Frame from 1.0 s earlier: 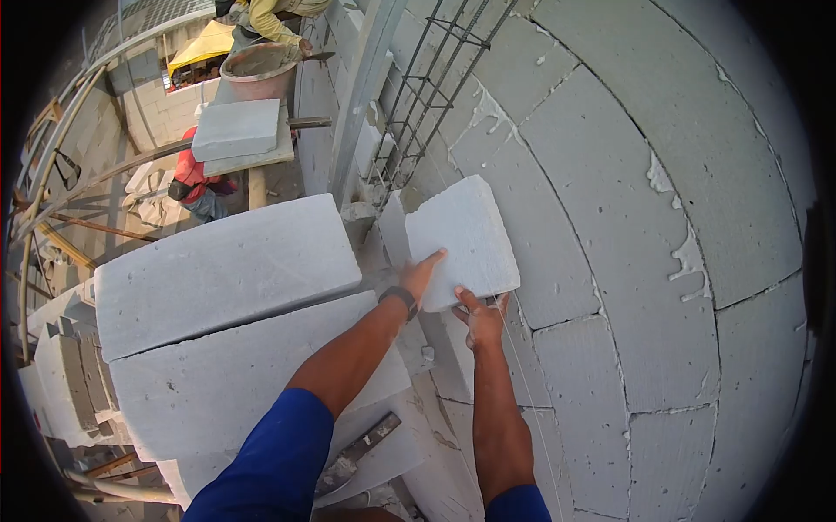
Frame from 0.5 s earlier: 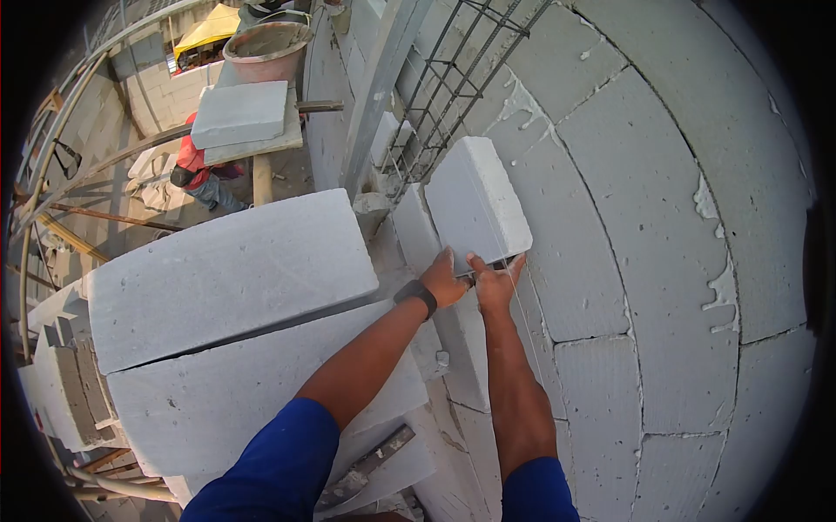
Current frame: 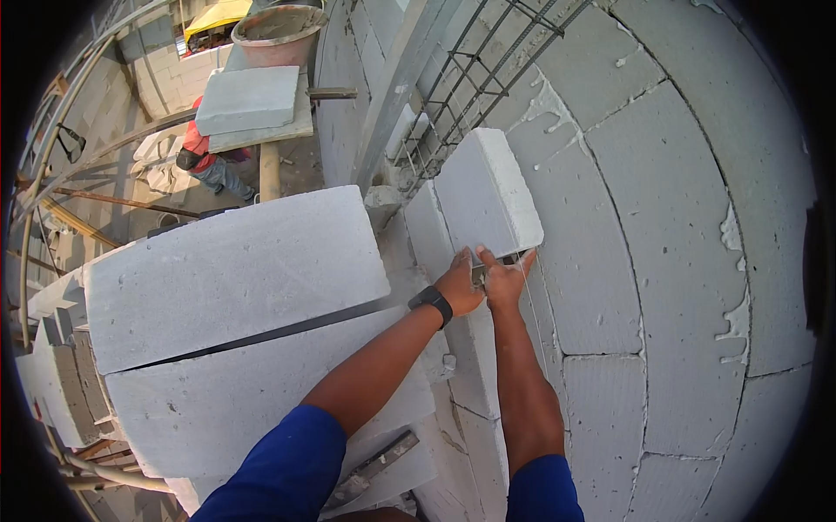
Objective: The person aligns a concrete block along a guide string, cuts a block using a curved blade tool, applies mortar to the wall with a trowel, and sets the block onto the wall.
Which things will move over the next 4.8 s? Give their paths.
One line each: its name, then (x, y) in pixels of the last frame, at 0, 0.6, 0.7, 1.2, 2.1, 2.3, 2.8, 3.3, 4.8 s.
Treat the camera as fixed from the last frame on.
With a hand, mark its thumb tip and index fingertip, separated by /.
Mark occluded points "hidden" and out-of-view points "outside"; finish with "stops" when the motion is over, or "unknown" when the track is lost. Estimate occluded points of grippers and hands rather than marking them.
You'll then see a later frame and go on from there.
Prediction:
left hand: (482, 290)/(461, 250) (486, 295)/(454, 255) (486, 297)/(453, 256) (486, 302)/(454, 259) (486, 304)/(456, 258) (485, 305)/(455, 259) (481, 307)/(468, 269) (482, 309)/(461, 265) (483, 309)/(457, 262)

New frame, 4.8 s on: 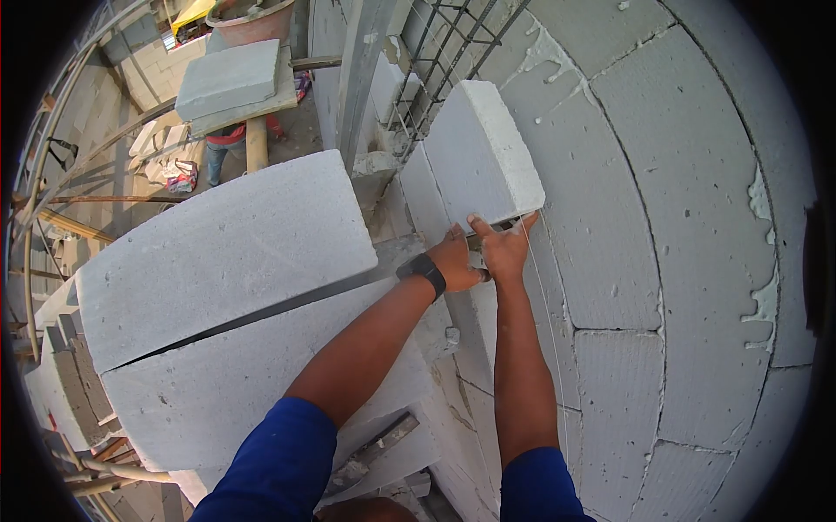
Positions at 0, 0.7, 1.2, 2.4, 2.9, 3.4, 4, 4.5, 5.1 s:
right hand: (473, 219)/(517, 199) (473, 219)/(517, 201) (474, 219)/(517, 201) (473, 219)/(515, 203) (474, 218)/(516, 203) (472, 220)/(517, 200) (472, 218)/(514, 202) (472, 253)/(523, 238) (466, 447)/(487, 430)

